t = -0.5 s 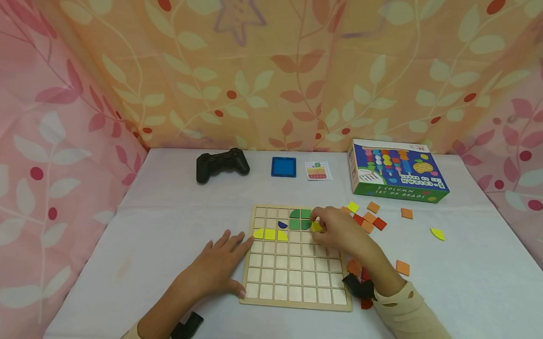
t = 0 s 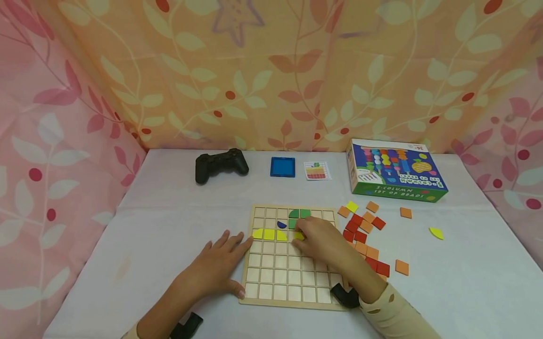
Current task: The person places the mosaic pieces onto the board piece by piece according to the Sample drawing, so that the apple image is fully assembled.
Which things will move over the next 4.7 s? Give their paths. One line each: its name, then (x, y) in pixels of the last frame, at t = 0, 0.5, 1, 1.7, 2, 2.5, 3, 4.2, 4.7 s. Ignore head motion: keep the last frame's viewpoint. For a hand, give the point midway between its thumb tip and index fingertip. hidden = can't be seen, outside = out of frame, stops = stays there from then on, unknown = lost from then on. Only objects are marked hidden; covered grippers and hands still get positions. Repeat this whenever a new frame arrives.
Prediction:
yellow square tile: (352, 206) (352, 206) (352, 206) (352, 206) (352, 207) (354, 213) (313, 231) (306, 236) (306, 236)
yellow quarter-circle tile: (436, 233) (436, 233) (436, 233) (436, 233) (436, 233) (436, 233) (436, 233) hidden (416, 241)
right hand: (293, 241) (292, 241) (293, 241) (350, 209) (349, 209) (350, 211) (312, 230) unknown

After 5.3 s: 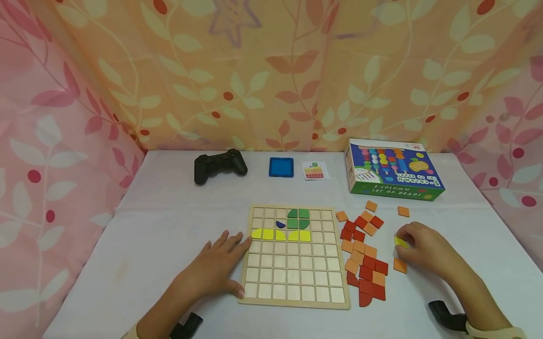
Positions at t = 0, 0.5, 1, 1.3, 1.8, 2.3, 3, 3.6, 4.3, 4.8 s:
yellow quarter-circle tile: (400, 242) (354, 232) (317, 236) stops
orange square tile: (371, 206) (371, 206) (371, 206) (371, 206) hidden hidden (360, 216) (322, 229) (266, 243) (253, 242)
right hand: (396, 247) (349, 237) (314, 240) (313, 243) (348, 214) (359, 219) (356, 216) (319, 230) (264, 242) (252, 244)

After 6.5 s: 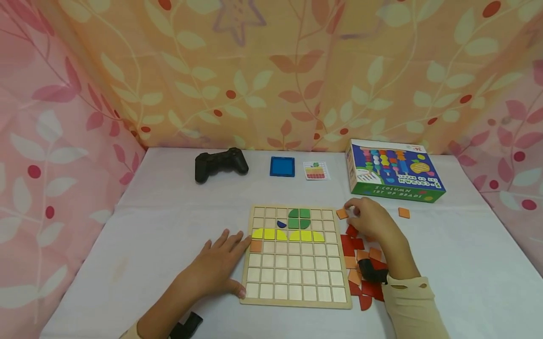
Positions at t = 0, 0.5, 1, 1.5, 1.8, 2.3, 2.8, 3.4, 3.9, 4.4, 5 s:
orange square tile: (342, 214) (342, 214) (336, 211) (319, 219) (302, 227) (278, 241) (266, 246) stops
right hand: (344, 217) (343, 216) (335, 211) (317, 219) (299, 229) (276, 242) (265, 247) (275, 247) (328, 222) (347, 221) (349, 222)

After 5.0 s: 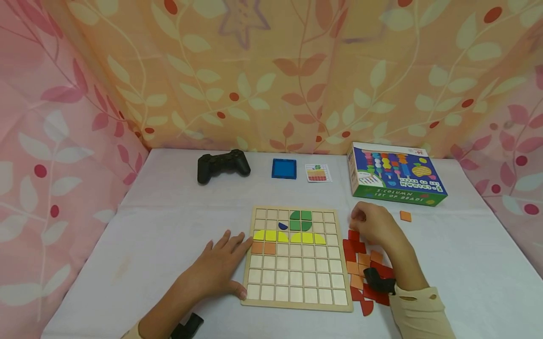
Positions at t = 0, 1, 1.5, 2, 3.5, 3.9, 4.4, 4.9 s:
orange square tile: (354, 224) (291, 244) (282, 249) stops
right hand: (350, 224) (288, 245) (281, 250) (280, 250) (324, 229) (356, 226) (377, 235) (367, 242)

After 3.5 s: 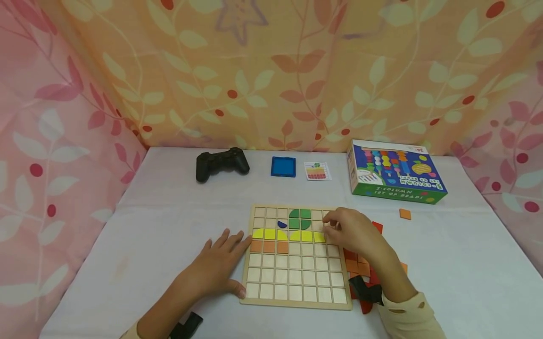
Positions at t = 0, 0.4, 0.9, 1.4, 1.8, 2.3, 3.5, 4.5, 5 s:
orange square tile: (372, 237) (372, 237) (372, 237) (370, 238) (371, 240) (356, 241) (294, 249) stops
right hand: (324, 228) (356, 224) (376, 233) (366, 240) (367, 245) (353, 241) (292, 252) (398, 211) (397, 220)

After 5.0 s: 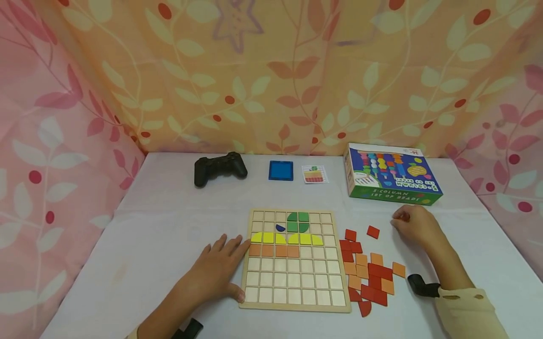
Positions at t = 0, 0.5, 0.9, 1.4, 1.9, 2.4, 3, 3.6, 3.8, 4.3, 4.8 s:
orange square tile: (400, 218) (388, 224) (368, 220) (344, 227) (324, 238) (312, 248) (308, 252) stops
right hand: (394, 222) (386, 226) (366, 220) (342, 226) (321, 237) (310, 250) (305, 259) (304, 259) (308, 258) (326, 252) (343, 255)

